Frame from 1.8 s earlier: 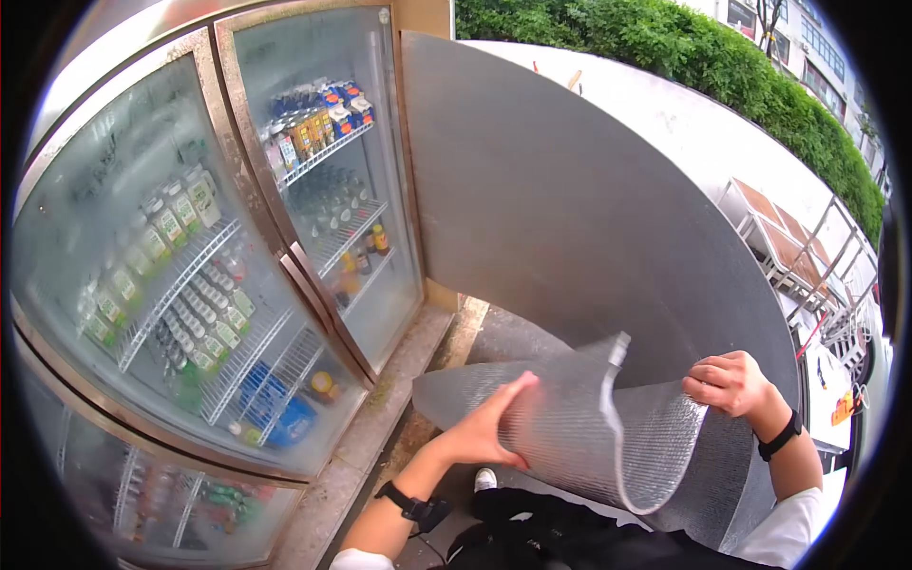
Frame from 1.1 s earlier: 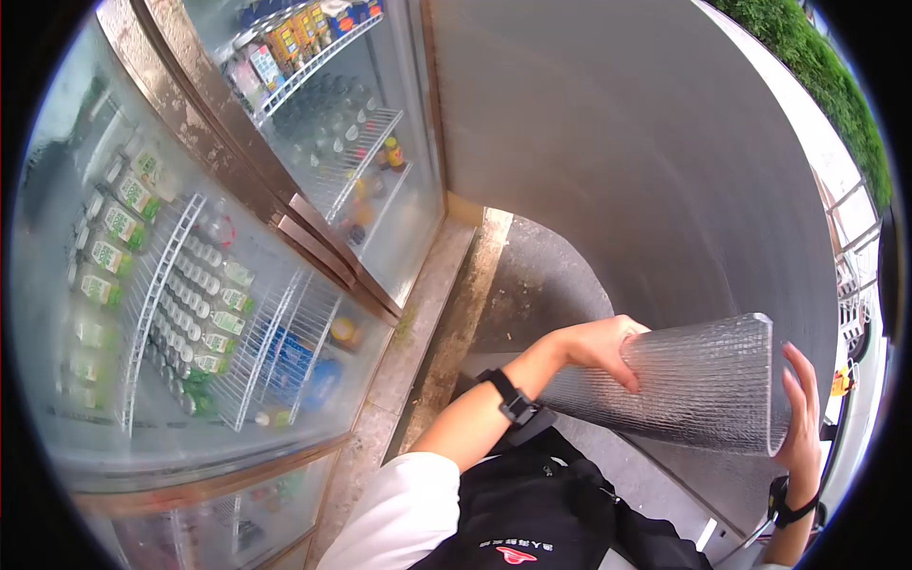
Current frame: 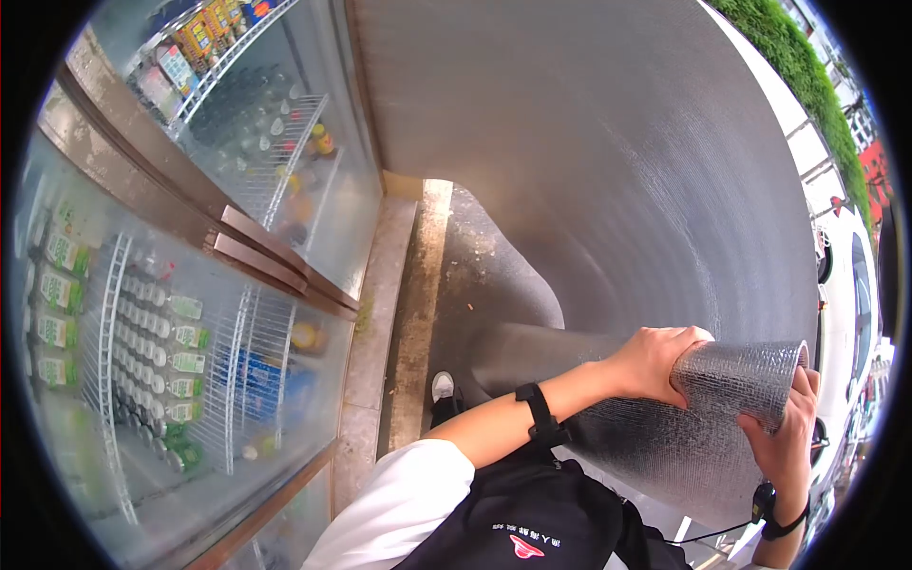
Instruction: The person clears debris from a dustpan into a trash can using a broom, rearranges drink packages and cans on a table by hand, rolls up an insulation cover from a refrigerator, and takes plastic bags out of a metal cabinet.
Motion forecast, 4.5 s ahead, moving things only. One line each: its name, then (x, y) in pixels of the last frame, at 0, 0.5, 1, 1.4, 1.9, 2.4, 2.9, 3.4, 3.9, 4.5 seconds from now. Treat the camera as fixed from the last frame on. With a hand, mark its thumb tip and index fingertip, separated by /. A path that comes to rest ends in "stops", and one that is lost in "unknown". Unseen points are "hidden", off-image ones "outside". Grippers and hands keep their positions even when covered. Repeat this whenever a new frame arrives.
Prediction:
silver foil insulation cover: (698, 378) (711, 377) (677, 350) (679, 347) (756, 360) (772, 389) (792, 465) (795, 461) (802, 452) (801, 457)
left hand: (681, 406)/(709, 338) (671, 410)/(717, 333) (697, 399)/(720, 345) (690, 380)/(704, 351) (690, 420)/(729, 338) (706, 437)/(727, 389) (801, 462)/(786, 456) (807, 457)/(787, 453) (806, 449)/(790, 445) (817, 447)/(799, 449)
right hand: (738, 427)/(757, 393) (754, 436)/(765, 420) (762, 425)/(776, 416) (773, 423)/(791, 399) (778, 395)/(792, 403) (756, 472)/(772, 463) (772, 467)/(769, 477) (766, 489)/(769, 490) (775, 482)/(780, 479) (777, 477)/(780, 485)

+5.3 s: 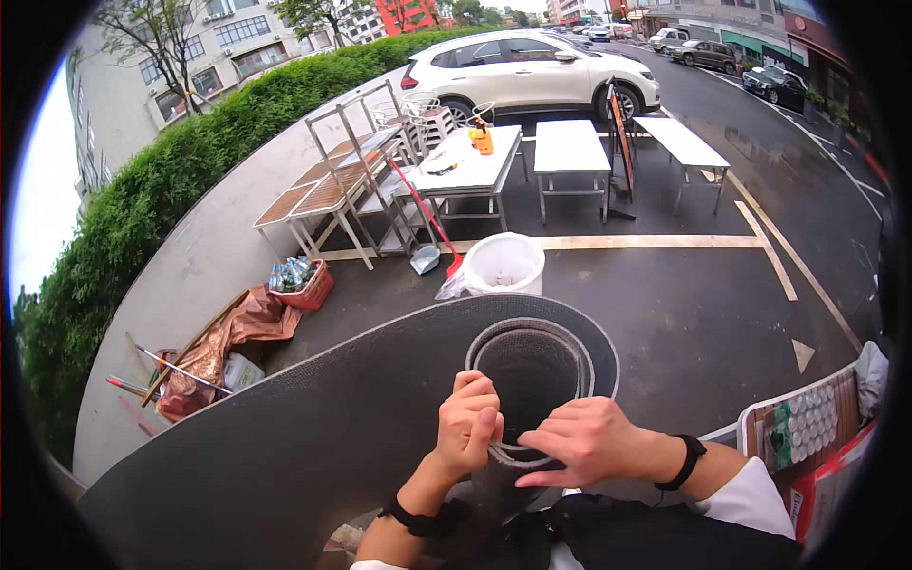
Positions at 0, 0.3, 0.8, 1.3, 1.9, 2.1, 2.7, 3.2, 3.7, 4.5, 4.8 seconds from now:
silver foil insulation cover: (499, 392) (468, 407) (431, 429) (379, 447) (275, 454) (240, 444) (171, 406) (172, 404) (188, 409) (260, 284) (291, 267)
left hand: (492, 412)/(490, 436) (466, 409)/(482, 396) (412, 409)/(425, 428) (318, 434)/(341, 449) (226, 458)/(259, 459) (225, 458)/(251, 467) (180, 411)/(191, 416) (142, 395)/(156, 405) (140, 418)/(128, 414) (227, 287)/(224, 297) (262, 270)/(249, 271)
right hand: (526, 468)/(548, 439) (517, 440)/(554, 428) (484, 449)/(518, 430) (429, 464)/(463, 442) (315, 476)/(339, 458) (267, 493)/(283, 475) (212, 431)/(219, 409) (213, 381)/(208, 351) (252, 355)/(251, 325) (256, 279)/(265, 267) (252, 295)/(260, 288)

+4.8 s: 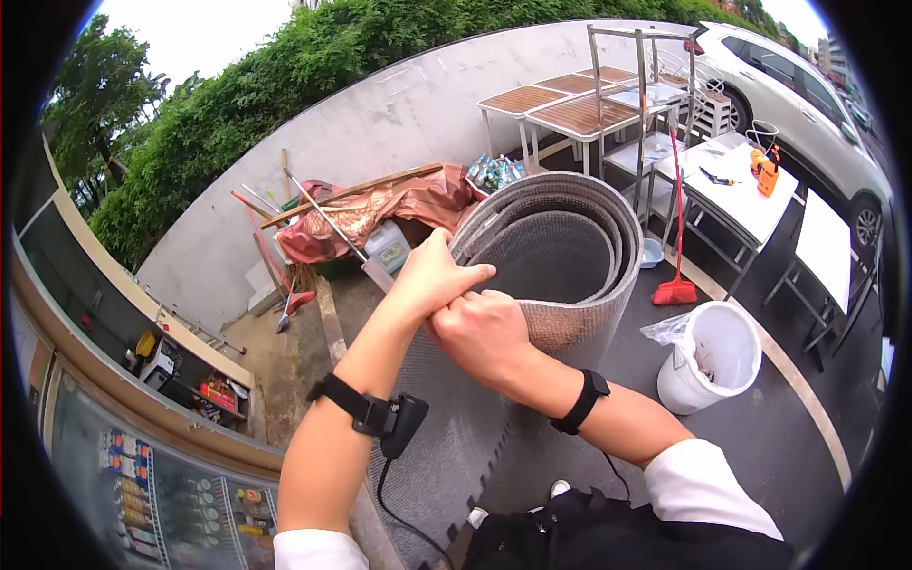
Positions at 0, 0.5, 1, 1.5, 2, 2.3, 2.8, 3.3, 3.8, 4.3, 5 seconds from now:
silver foil insulation cover: (534, 306) (518, 332) (523, 354) (539, 340) (537, 342) (584, 366) (619, 319) (721, 175) (735, 141) (718, 142) (698, 165)
left hand: (474, 271)/(449, 249) (511, 256)/(524, 229) (518, 306)/(501, 287) (459, 326)/(458, 325) (526, 328)/(521, 302) (586, 320)/(594, 293) (635, 219)/(659, 190) (664, 102)/(678, 88) (723, 112)/(729, 102) (735, 113)/(737, 108) (736, 185)/(741, 178)
right hand: (432, 324)/(453, 322) (621, 402)/(598, 346) (584, 409)/(601, 389) (588, 374)/(605, 370) (580, 378)/(599, 345) (692, 347)/(701, 316) (744, 289)/(743, 248) (783, 210)/(790, 194) (773, 194)/(784, 189) (762, 168)/(766, 164) (741, 232)/(740, 234)

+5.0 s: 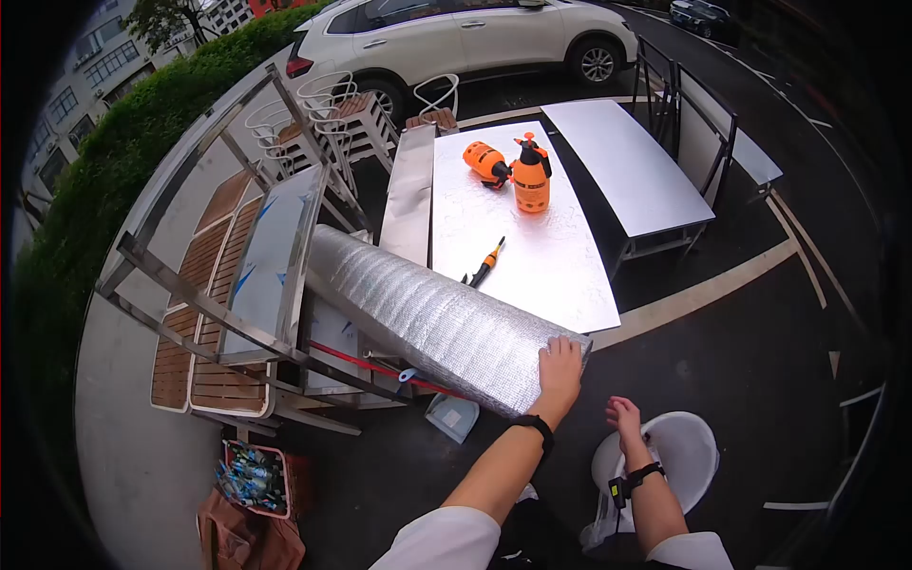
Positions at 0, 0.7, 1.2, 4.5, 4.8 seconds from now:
left hand: (572, 368)/(572, 344) (459, 481)/(457, 465) (398, 526)/(401, 528) (823, 448)/(818, 449) (826, 420)/(821, 421)
right hand: (616, 403)/(611, 399) (605, 520)/(604, 518) outside/(555, 569) (778, 546)/(775, 544) (795, 533)/(787, 537)

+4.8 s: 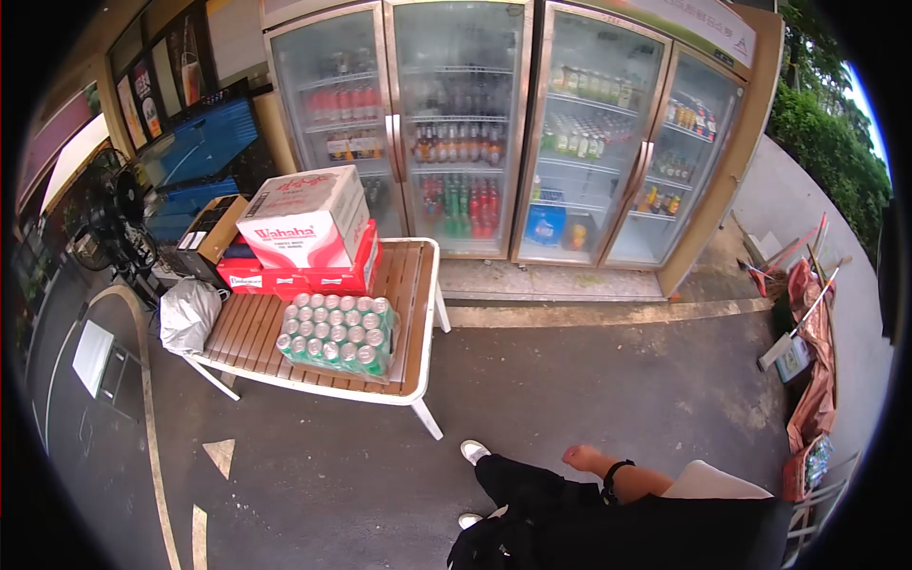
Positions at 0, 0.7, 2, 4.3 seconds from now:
right hand: (561, 460)/(565, 458) (484, 423)/(489, 430) (332, 445)/(339, 448) (133, 348)/(135, 350)

